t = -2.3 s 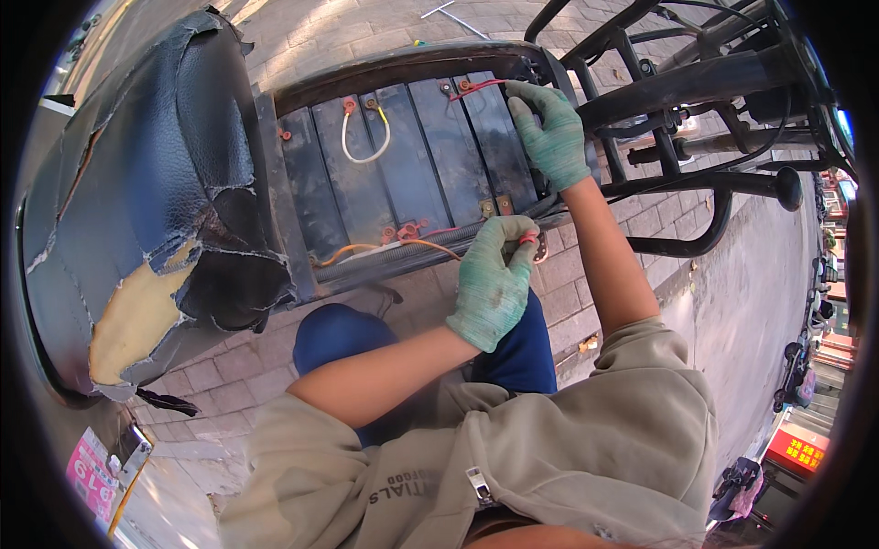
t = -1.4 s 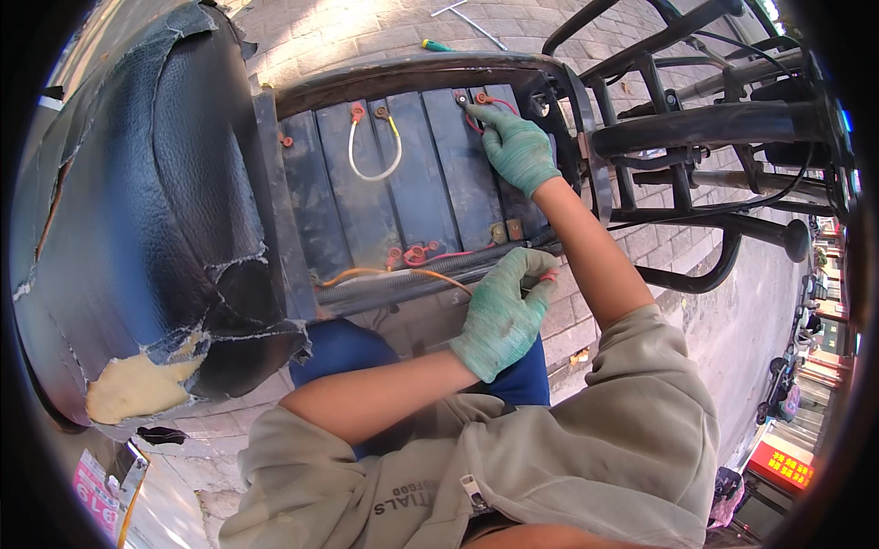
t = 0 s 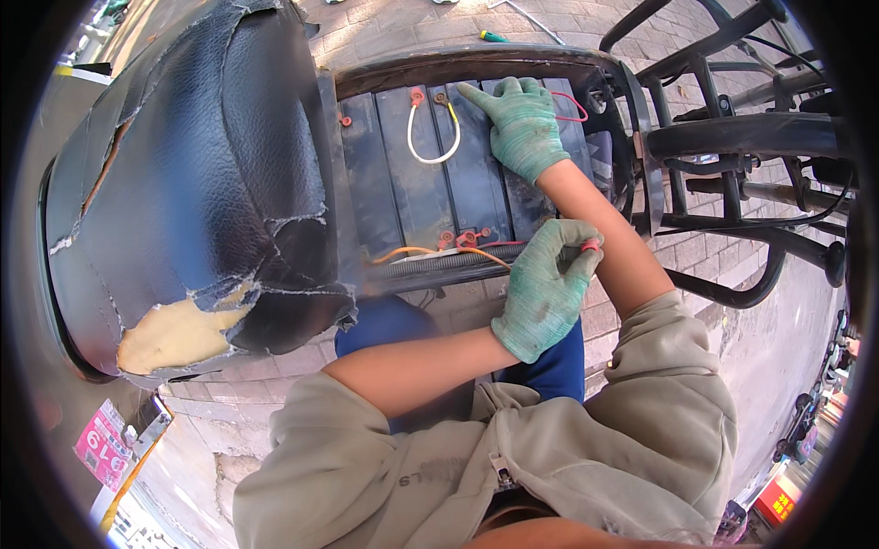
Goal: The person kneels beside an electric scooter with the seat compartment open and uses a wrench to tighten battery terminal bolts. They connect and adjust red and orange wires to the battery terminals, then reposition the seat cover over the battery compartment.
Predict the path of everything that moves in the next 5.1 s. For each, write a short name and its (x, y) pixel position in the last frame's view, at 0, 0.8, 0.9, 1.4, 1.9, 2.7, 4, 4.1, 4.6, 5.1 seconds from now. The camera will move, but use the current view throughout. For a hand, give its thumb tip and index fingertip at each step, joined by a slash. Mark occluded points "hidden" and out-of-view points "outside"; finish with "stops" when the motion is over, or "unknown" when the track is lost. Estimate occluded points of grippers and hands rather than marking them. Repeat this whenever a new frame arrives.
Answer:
orange battery cable with red terminal cap: (478, 251) (485, 259) (492, 258) (492, 264) (480, 271) (488, 271) (483, 302) (483, 305) (489, 298) (491, 289)
left hand: (594, 253)/(591, 235) (570, 276)/(568, 248) (571, 279)/(571, 251) (579, 295)/(579, 268) (594, 291)/(593, 272) (604, 309)/(611, 291) (625, 383)/(636, 370) (624, 386)/(636, 376) (613, 363)/(623, 347) (610, 359)/(615, 349)
right hand: (502, 120)/(465, 90) (438, 122)/(420, 97) (432, 128)/(407, 101) (421, 147)/(398, 121) (435, 157)/(416, 132) (436, 206)/(415, 199) (510, 178)/(479, 168) (540, 182)/(527, 151) (590, 208)/(589, 178) (591, 228)/(588, 213)

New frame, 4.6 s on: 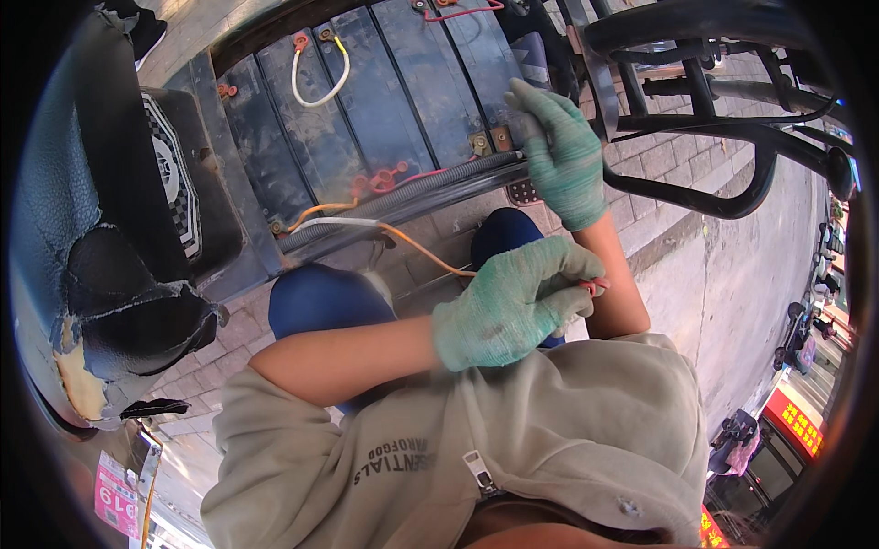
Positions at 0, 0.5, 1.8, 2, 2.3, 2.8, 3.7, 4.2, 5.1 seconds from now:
orange battery cable with red terminal cap: (415, 244) (422, 232) (423, 237) (427, 225) (426, 214) (429, 206) (428, 208) (422, 201) (425, 200)
left hand: (583, 300)/(593, 278) (581, 294)/(585, 280) (579, 301)/(589, 293) (580, 288)/(588, 280) (575, 272)/(582, 266) (573, 257)/(585, 252) (580, 251)/(593, 249) (578, 249)/(591, 244) (578, 247)/(595, 250)
right hand: (524, 117)/(516, 81) (534, 141)/(528, 124) (538, 146)/(530, 134) (536, 144)/(529, 132) (533, 142)/(527, 131) (530, 138)/(523, 130) (498, 125)/(499, 110) (480, 87)/(472, 46) (493, 71)/(489, 49)

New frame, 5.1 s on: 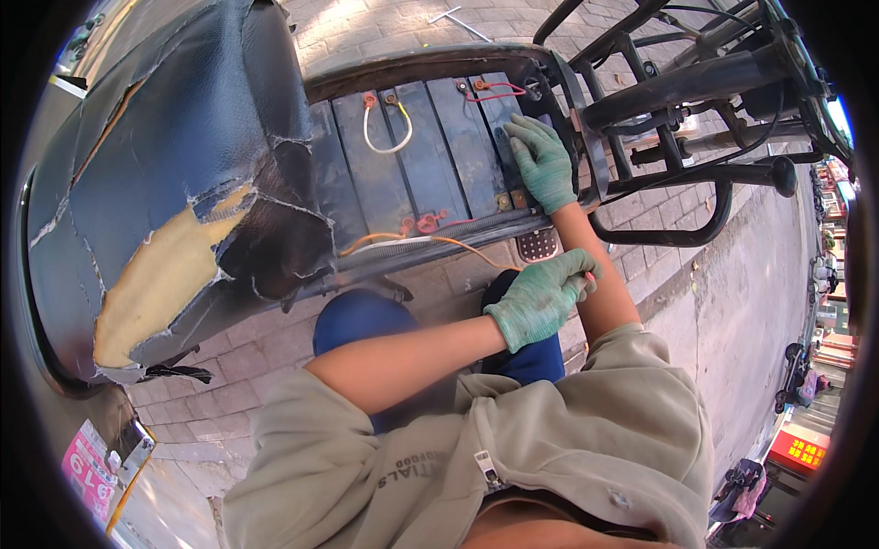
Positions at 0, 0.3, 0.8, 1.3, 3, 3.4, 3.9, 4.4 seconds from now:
left hand: (580, 279)/(593, 281) (582, 280)/(593, 280) (585, 272)/(592, 262) (572, 211)/(577, 205) (574, 246)/(582, 245) stops
right hand: (512, 145)/(510, 127) (506, 144)/(500, 132) (508, 144)/(501, 132) (509, 139)/(503, 130) (473, 119)/(474, 112) (470, 119)/(471, 116) (474, 118)/(473, 114) (423, 153)/(412, 116)

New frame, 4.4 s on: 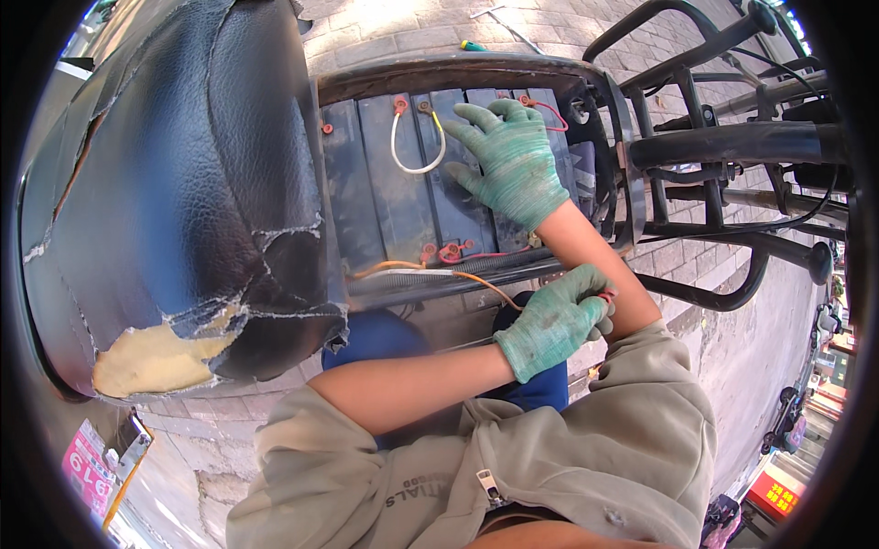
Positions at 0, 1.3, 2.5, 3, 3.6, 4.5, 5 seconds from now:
orange battery cable with red terminal cap: (478, 279) (476, 281) (461, 270) (440, 279) (443, 284) stops
left hand: (604, 303)/(609, 303) (591, 301)/(601, 294) (538, 291)/(537, 275) (516, 310)/(519, 281) (528, 305)/(528, 293) (534, 307)/(536, 296) (535, 311)/(535, 297)
right hand: (454, 172)/(447, 129) (374, 158)/(361, 129) (309, 150)/(298, 122) (335, 187)/(319, 175) (345, 258)/(314, 243) (345, 255)/(328, 239) (348, 256)/(327, 248)

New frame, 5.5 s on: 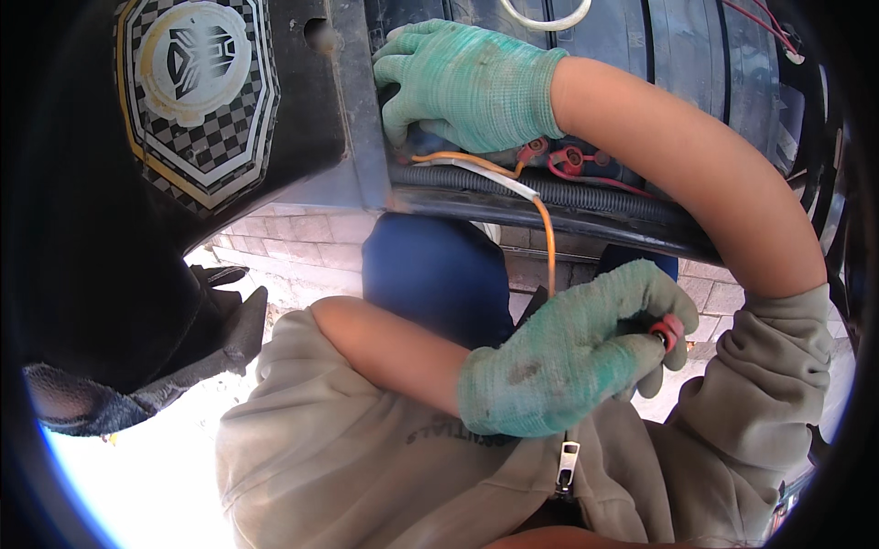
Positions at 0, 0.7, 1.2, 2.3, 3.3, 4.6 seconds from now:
orange battery cable with red terminal cap: (548, 231) (572, 231) (582, 243) (566, 264) (575, 267) (583, 262)
left hand: (655, 349)/(683, 324) (671, 366)/(697, 354) (660, 417)/(686, 413) (630, 446)/(654, 434) (627, 456)/(654, 447) (629, 456)/(653, 447)
right hand: (424, 122)/(393, 127) (435, 133)/(405, 126) (539, 113)/(515, 106) (730, 198)/(730, 205) (600, 229)/(651, 198) (571, 209)/(587, 156)

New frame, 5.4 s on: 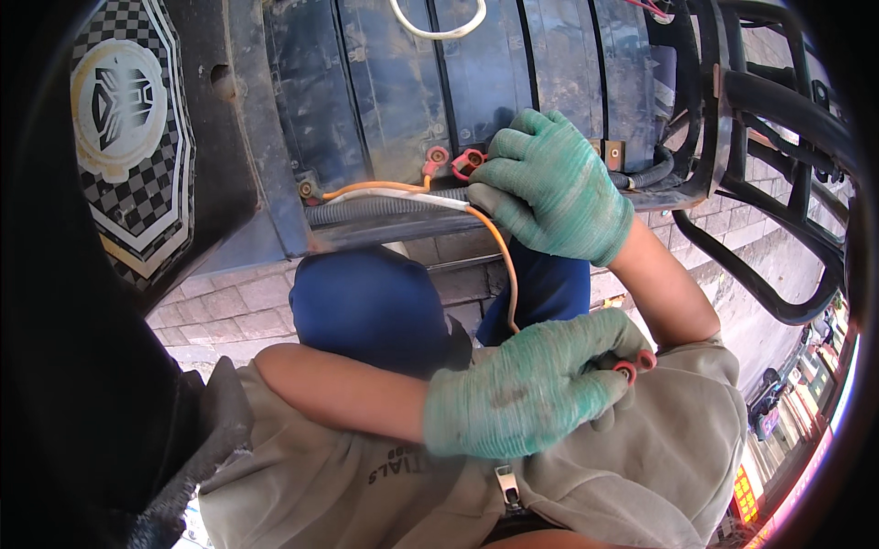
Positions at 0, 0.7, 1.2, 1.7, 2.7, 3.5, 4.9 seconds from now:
orange battery cable with red terminal cap: (505, 253) (508, 248) (501, 224) (449, 176) (442, 52) (456, 76) (465, 88)
metal T-handle socket wrench: (464, 262) (464, 262) (464, 262) (464, 262) (554, 256) (725, 363) (766, 298)
left hand: (616, 390)/(635, 373) (619, 386)/(638, 368) (605, 341)/(631, 321) (395, 223)/(412, 178) (427, 137)/(433, 124) (436, 153)/(443, 143) (445, 139)/(437, 128)
right hand: (482, 201)/(494, 184) (470, 182)/(457, 165) (587, 150)/(557, 135) (605, 243)/(598, 235) (581, 251)/(576, 244) (812, 262)/(805, 223) (807, 298)/(805, 271)

